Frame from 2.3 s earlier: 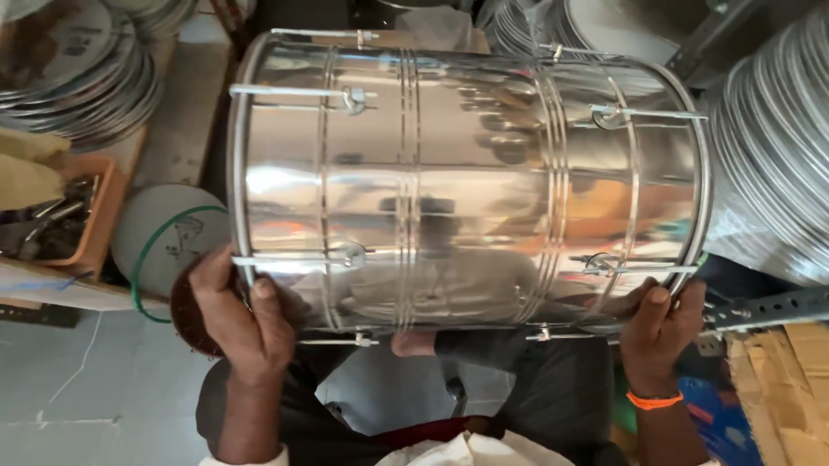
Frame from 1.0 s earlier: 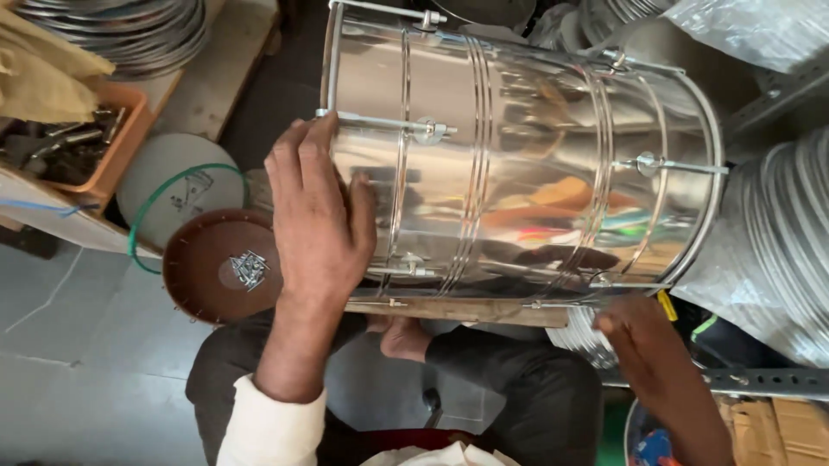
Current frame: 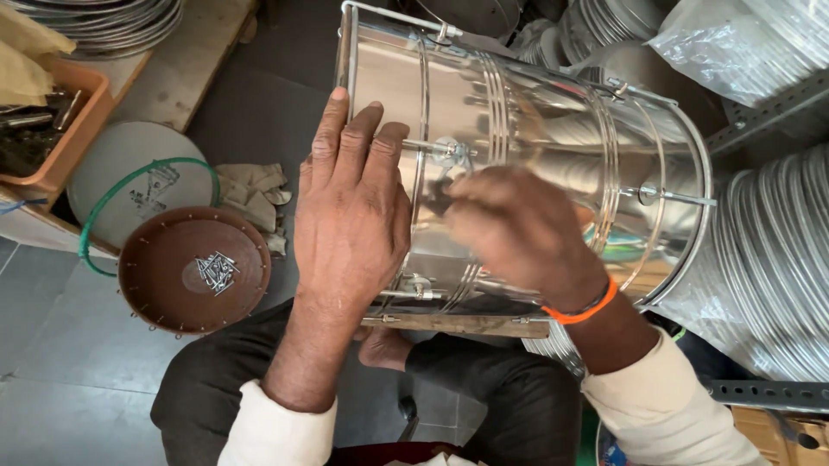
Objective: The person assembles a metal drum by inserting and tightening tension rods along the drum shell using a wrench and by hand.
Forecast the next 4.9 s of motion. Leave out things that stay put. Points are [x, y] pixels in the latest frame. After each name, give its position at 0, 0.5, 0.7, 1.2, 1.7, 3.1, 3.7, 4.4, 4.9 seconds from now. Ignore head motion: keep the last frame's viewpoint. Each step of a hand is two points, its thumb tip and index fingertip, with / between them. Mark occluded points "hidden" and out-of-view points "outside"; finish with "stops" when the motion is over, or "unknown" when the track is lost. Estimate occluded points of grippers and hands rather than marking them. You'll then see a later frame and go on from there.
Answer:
shiny steel drum with tension rods: [512, 175] [507, 180] [505, 176] [509, 182] [508, 192] [490, 189] [518, 196] stops
small steel open-end wrench: [460, 188] [466, 105] [525, 108] [464, 193] hidden hidden hidden [498, 183] [490, 156]
left hand: [395, 177]/[393, 123] [391, 183]/[394, 126] [386, 185]/[388, 128] [392, 186]/[393, 128] [380, 188]/[391, 127] [381, 312]/[359, 276] [409, 187]/[421, 137] [412, 200]/[431, 150] [409, 198]/[427, 151]
right hand: [455, 214]/[459, 202] [483, 21]/[462, 50] [558, 82]/[528, 90] [448, 234]/[462, 227] [583, 36]/[554, 55] [603, 322]/[612, 312] [607, 300]/[596, 299] [484, 186]/[496, 170] [475, 139]/[474, 135]

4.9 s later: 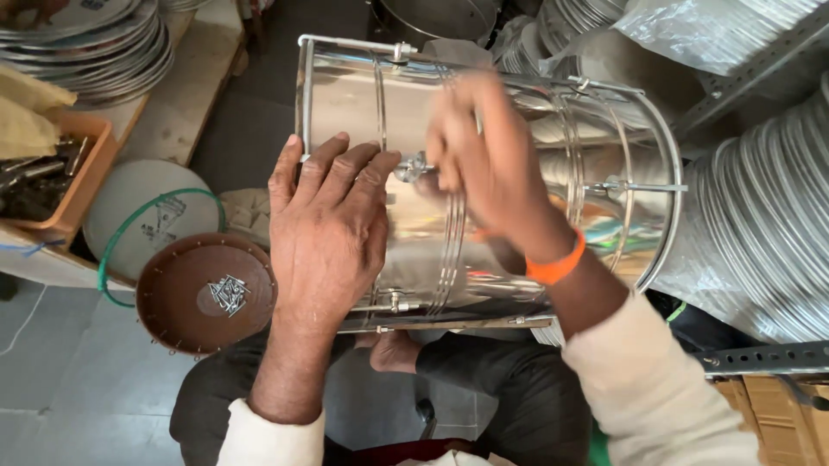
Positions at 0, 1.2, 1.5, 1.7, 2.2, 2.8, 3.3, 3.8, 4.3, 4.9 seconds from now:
shiny steel drum with tension rods: [477, 189] [479, 192] [477, 195] [480, 195] [489, 194] [468, 201] [443, 203] [438, 216] [457, 211] [448, 209]
small steel open-end wrench: [447, 153] [439, 113] [491, 124] [510, 165] [651, 268] [690, 321] [664, 321] [608, 332] [607, 360] [573, 348]
left hand: [377, 201]/[389, 155] [375, 200]/[389, 155] [373, 198]/[385, 153] [377, 195]/[390, 150] [379, 192]/[389, 150] [304, 89]/[288, 43] [317, 52]/[310, 8] [300, 79]/[303, 61] [285, 86]/[306, 78] [307, 91]/[312, 86]
right hand: [430, 138]/[430, 134] [438, 75]/[428, 77] [508, 101]/[494, 94] [520, 160]/[514, 148] [654, 263]/[655, 237] [703, 305]/[701, 290] [651, 313]/[653, 313] [587, 327]/[603, 313] [590, 352]/[600, 336] [561, 340]/[569, 336]

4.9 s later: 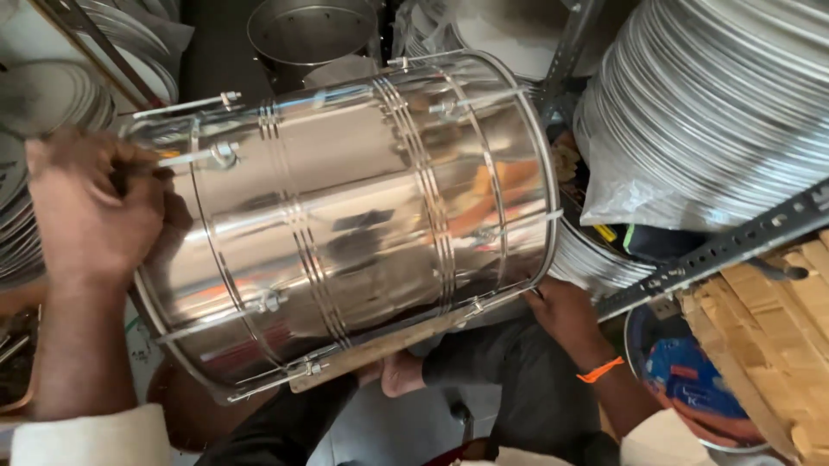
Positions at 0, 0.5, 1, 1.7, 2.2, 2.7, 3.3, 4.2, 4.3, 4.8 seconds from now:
shiny steel drum with tension rods: [347, 217] [350, 198] [347, 201] [359, 206] [326, 213] [326, 203] [331, 210] [327, 210] [330, 215] [333, 215]
small steel open-end wrench: [538, 293] [528, 298] [515, 306] [473, 248] [321, 234] [301, 251] [269, 162] [278, 174] [274, 167] [304, 239]
left hand: [141, 174]/[142, 169] [152, 239]/[163, 233] [223, 199]/[185, 207] [255, 250]/[210, 257] [221, 257]/[211, 244] [217, 260]/[214, 242] [210, 263]/[208, 243] [215, 263]/[208, 239] [210, 263]/[206, 235] [207, 261]/[206, 237]
right hand: [524, 289]/[532, 282] [534, 289]/[529, 263] [516, 307]/[501, 282] [489, 240]/[487, 217] [325, 236]/[321, 225] [311, 294]/[286, 290] [257, 134]/[255, 127] [253, 141]/[256, 133] [239, 128]/[245, 129] [299, 249]/[302, 236]

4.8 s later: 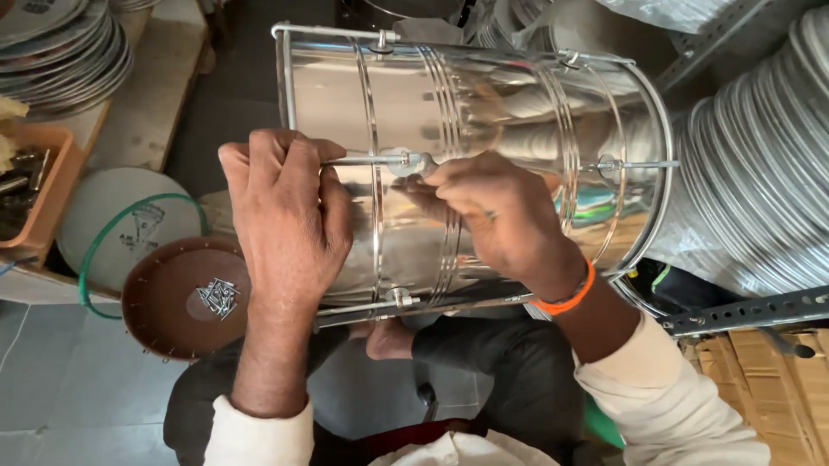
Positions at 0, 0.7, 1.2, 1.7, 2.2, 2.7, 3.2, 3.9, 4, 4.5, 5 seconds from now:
shiny steel drum with tension rods: [469, 175] [477, 174] [475, 176] [461, 178] [454, 185] [462, 196] [459, 152] [482, 176] [482, 168] [473, 173] [467, 165]
small steel open-end wrench: [453, 189] [420, 103] [679, 124] [706, 141] [674, 86] [684, 91] [696, 136] [714, 205] [710, 219] [540, 180] [436, 166]
left hand: [322, 178]/[333, 153] [322, 186]/[332, 153] [312, 192]/[325, 168] [294, 189]/[313, 175] [255, 24]/[233, 43] [285, 56]/[270, 51] [275, 91]/[255, 73] [303, 195]/[269, 163] [304, 180]/[258, 119] [366, 196]/[361, 138] [368, 198]/[368, 145]
right hand: [445, 197]/[452, 185] [407, 44]/[401, 60] [691, 105]/[671, 84] [682, 127]/[689, 134] [652, 78]/[639, 103] [651, 80]/[636, 113] [669, 111]/[650, 138] [684, 201]/[692, 191] [679, 224]/[673, 197] [542, 158]/[532, 154] [435, 178]/[445, 165]

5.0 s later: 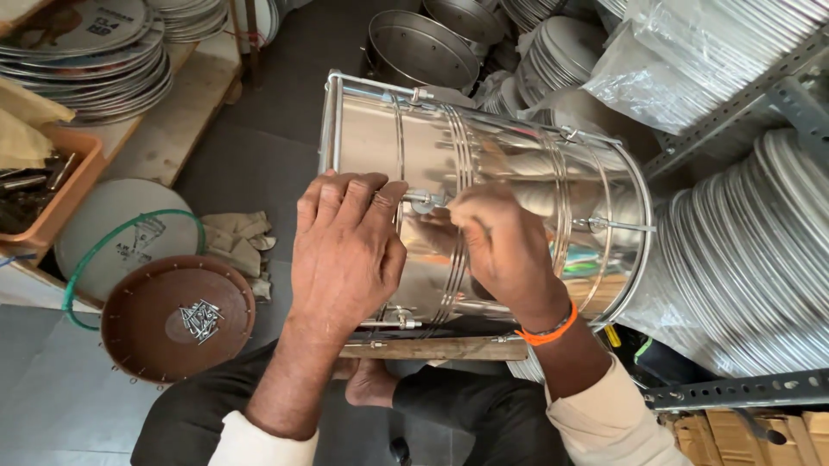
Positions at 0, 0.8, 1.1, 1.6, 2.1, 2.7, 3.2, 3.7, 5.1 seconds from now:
shiny steel drum with tension rods: [479, 210] [479, 212] [479, 218] [479, 215] [479, 216] [475, 212] [477, 215] [479, 212] [492, 263]
small steel open-end wrench: [453, 207] [497, 198] [435, 230] [440, 234] [474, 157] [459, 178] [477, 203] [454, 167] hidden
left hand: [389, 226]/[398, 181] [389, 231]/[400, 187] [391, 233]/[399, 187] [390, 231]/[398, 184] [388, 227]/[395, 184] [388, 226]/[398, 184] [387, 227]/[396, 184] [390, 230]/[398, 185] [340, 237]/[332, 172]
right hand: [451, 217]/[463, 206] [488, 176]/[494, 172] [438, 262]/[436, 254] [428, 268]/[422, 259] [477, 144]/[474, 135] [448, 161]/[445, 148] [476, 204]/[479, 189] [455, 150]/[453, 144] [673, 227]/[651, 244]

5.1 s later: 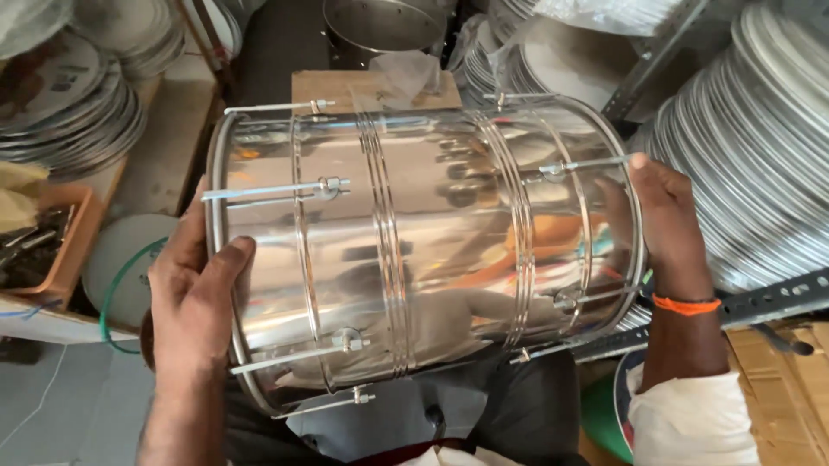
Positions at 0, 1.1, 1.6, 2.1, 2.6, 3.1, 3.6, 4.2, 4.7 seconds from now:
shiny steel drum with tension rods: [425, 246] [399, 201] [385, 204] [372, 204] [369, 203] [373, 204] [371, 205] [377, 210] [387, 221]
small steel open-end wrench: hidden [615, 165] [494, 217] [359, 165] [320, 199] [316, 145] [320, 201] [317, 137] [653, 152]
left hand: [237, 257]/[223, 191] [230, 250]/[193, 177] [296, 222]/[293, 177] [295, 221]/[288, 179] [305, 223]/[289, 178] [297, 223]/[290, 180] [301, 222]/[289, 178] [289, 221]/[287, 176] [316, 271]/[307, 229]
right hand: [633, 162]/[616, 185] [596, 149]/[586, 169] [489, 215]/[476, 218] [363, 142]/[365, 130] [326, 221]/[319, 211] [291, 93]/[288, 96] [327, 224]/[331, 211] [294, 97]/[289, 101] [630, 144]/[625, 144]

